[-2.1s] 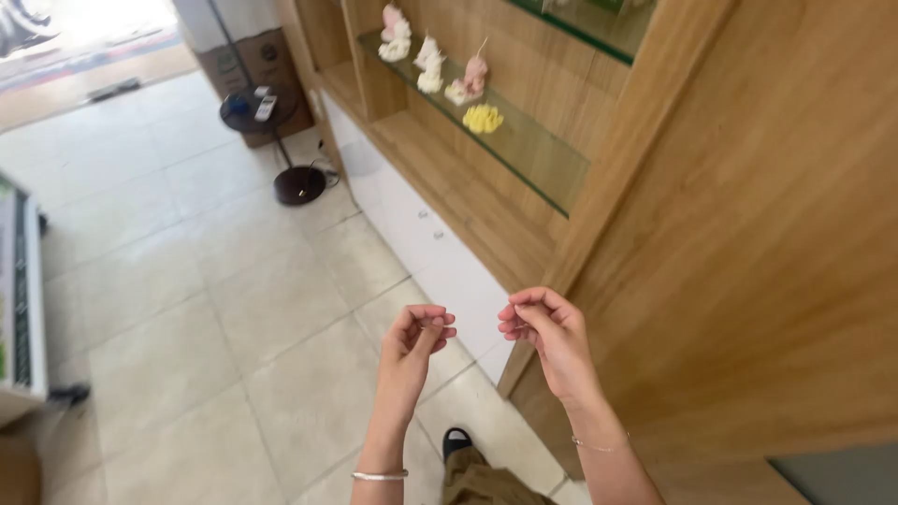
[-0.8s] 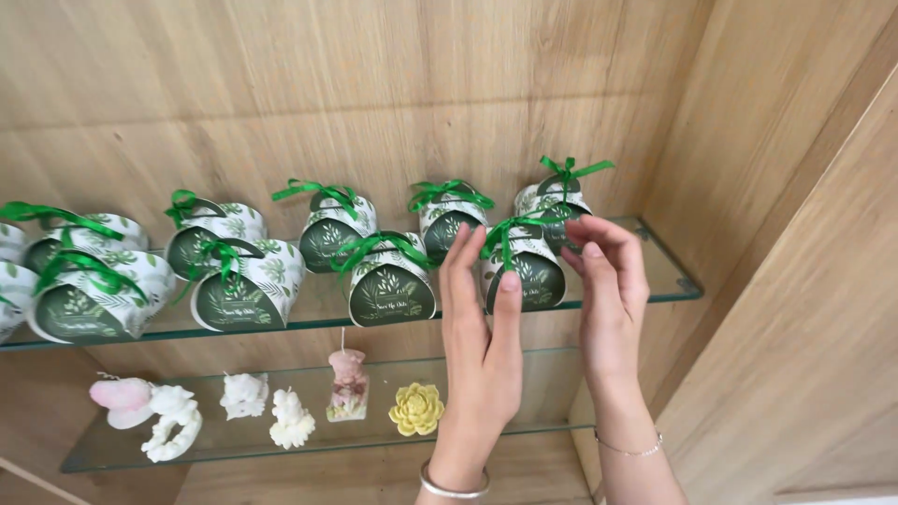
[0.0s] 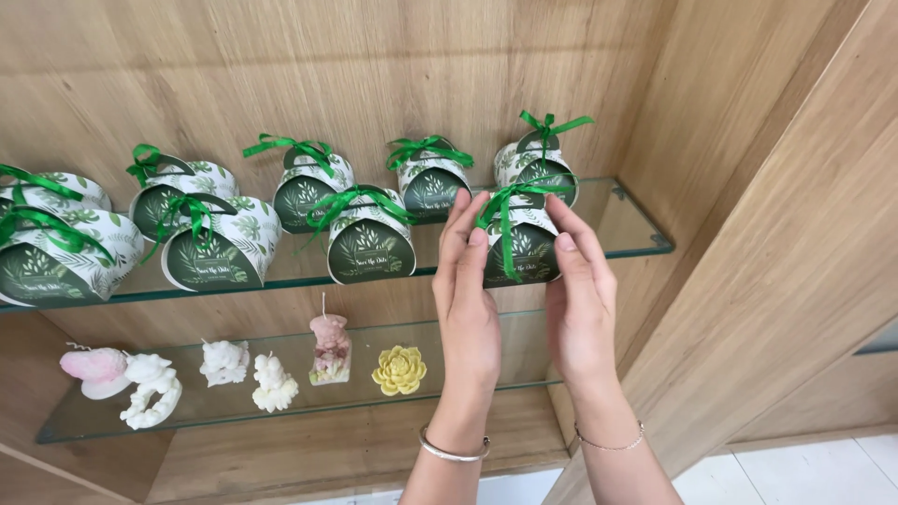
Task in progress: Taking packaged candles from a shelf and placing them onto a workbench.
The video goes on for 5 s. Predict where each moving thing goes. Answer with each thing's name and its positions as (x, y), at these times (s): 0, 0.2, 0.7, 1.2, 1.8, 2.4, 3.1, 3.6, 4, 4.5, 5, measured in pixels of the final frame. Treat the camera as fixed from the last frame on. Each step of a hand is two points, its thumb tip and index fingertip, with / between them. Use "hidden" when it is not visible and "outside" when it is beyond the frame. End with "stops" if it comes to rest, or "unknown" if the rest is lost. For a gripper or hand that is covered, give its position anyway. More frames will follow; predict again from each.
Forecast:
green leaf-print gift box with ribbon: (518, 243) (530, 253) (652, 370) outside outside outside outside outside outside outside outside
left hand: (475, 237)/(482, 199) (489, 251)/(490, 207) (601, 357)/(623, 317) (840, 458)/(873, 438) outside outside outside outside outside outside outside
right hand: (569, 238)/(550, 200) (585, 254)/(568, 210) (741, 385)/(723, 340) outside outside outside outside outside outside outside outside

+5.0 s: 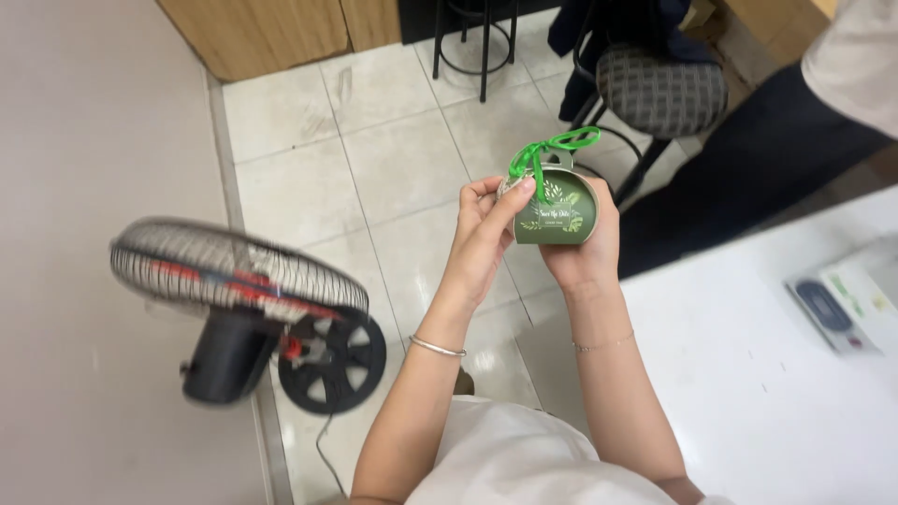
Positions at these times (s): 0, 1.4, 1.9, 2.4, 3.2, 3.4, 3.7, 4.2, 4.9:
green leaf-print gift box with ribbon: (553, 203) outside outside outside outside outside outside outside outside
left hand: (523, 186)/(506, 180) outside outside outside outside outside outside outside outside
right hand: (580, 176)/(561, 177) outside outside outside outside outside outside outside outside

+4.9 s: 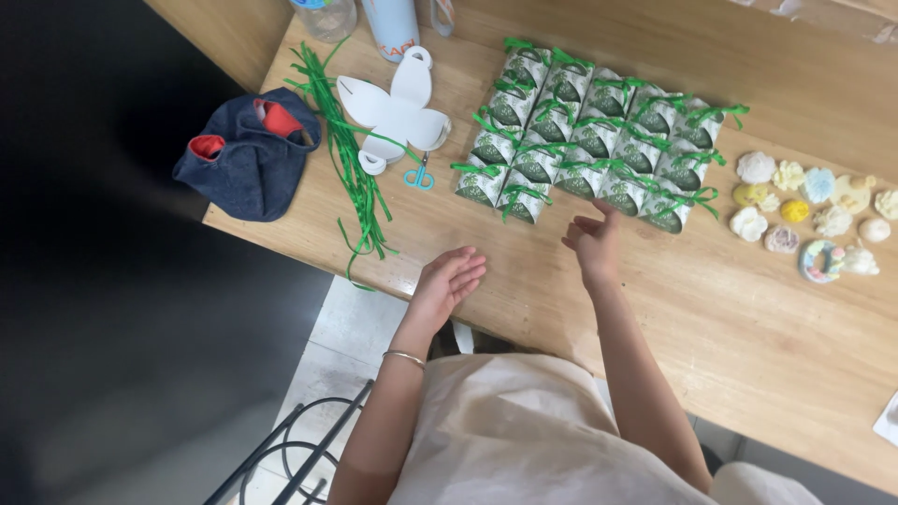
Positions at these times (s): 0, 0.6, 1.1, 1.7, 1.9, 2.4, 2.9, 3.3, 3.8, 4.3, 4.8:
left hand: (461, 257)/(471, 251) (297, 355)/(303, 332) outside outside outside outside outside outside outside outside outside
right hand: (572, 229)/(595, 203) (435, 293)/(424, 278) (118, 472)/(106, 469) outside outside outside outside outside outside outside outside

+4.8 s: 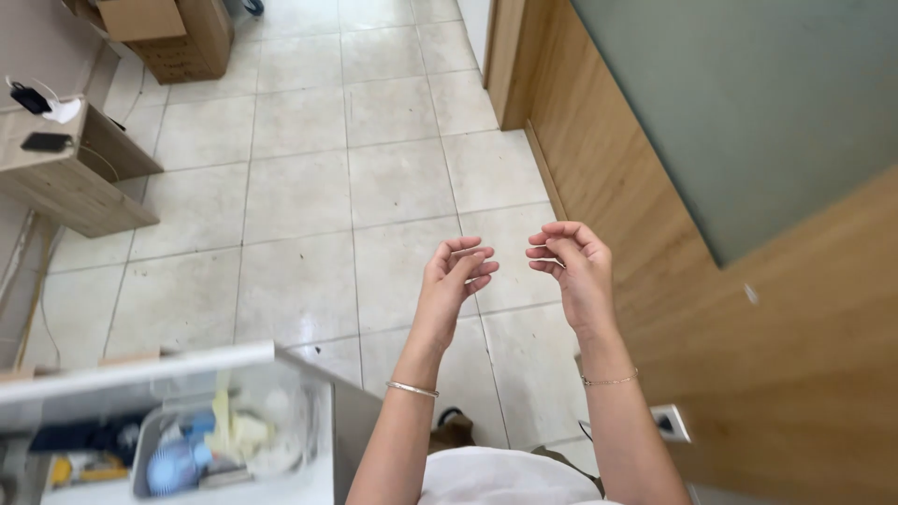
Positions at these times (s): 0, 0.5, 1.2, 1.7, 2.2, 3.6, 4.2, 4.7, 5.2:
left hand: (477, 253)/(478, 241) (419, 80)/(422, 76) outside outside outside outside outside outside outside
right hand: (554, 235)/(547, 229) (476, 76)/(470, 72) outside outside outside outside outside outside outside

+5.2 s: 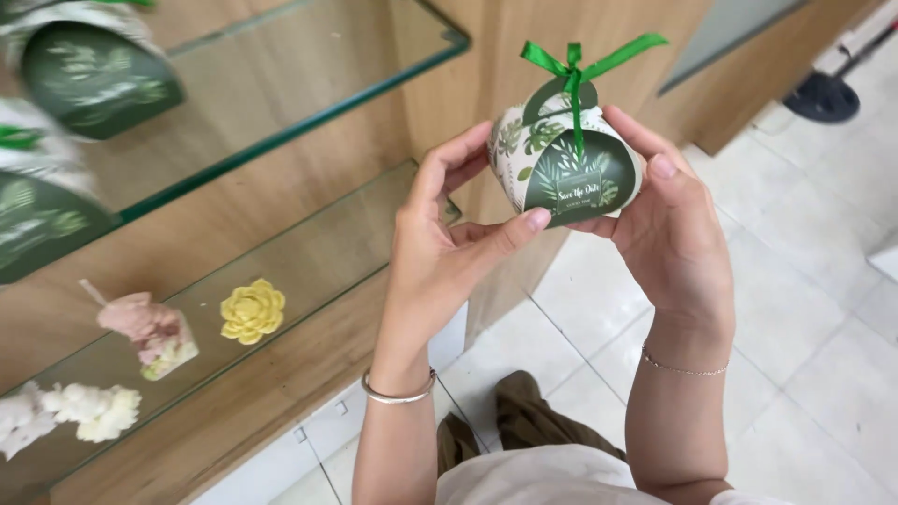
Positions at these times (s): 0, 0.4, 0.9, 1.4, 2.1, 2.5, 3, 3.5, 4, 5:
green leaf-print gift box with ribbon: (564, 161) (729, 206) outside outside outside outside outside outside outside outside
left hand: (541, 219)/(490, 125) (703, 215)/(673, 184) (890, 201)/(855, 190) outside outside outside outside outside outside outside
right hand: (661, 158)/(607, 114) (807, 204)/(762, 182) outside outside outside outside outside outside outside outside

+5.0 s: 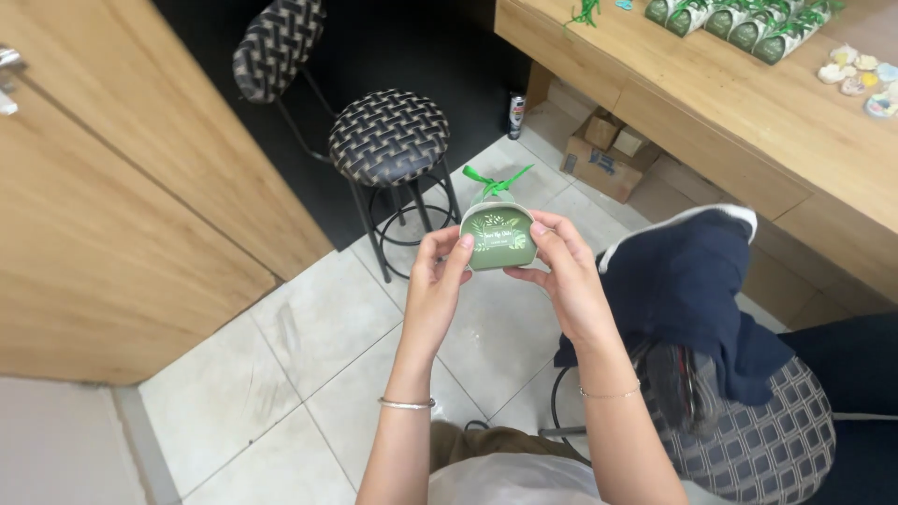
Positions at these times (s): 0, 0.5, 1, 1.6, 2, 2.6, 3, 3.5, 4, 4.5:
green leaf-print gift box with ribbon: (498, 234) (580, 123) (711, 54) (790, 7) (792, 17) (788, 47) (780, 48) (777, 35) (727, 43) (727, 43)
left hand: (465, 240)/(464, 229) (558, 89)/(554, 98) (700, 10)/(693, 24) outside outside (789, 12)/(788, 4) (760, 20)/(754, 22) (770, 13)/(763, 16) outside outside
right hand: (541, 227)/(522, 215) (622, 85)/(606, 86) (762, 11)/(744, 16) outside outside (806, 28)/(823, 9) (794, 30)/(811, 12) (790, 23)/outside outside outside

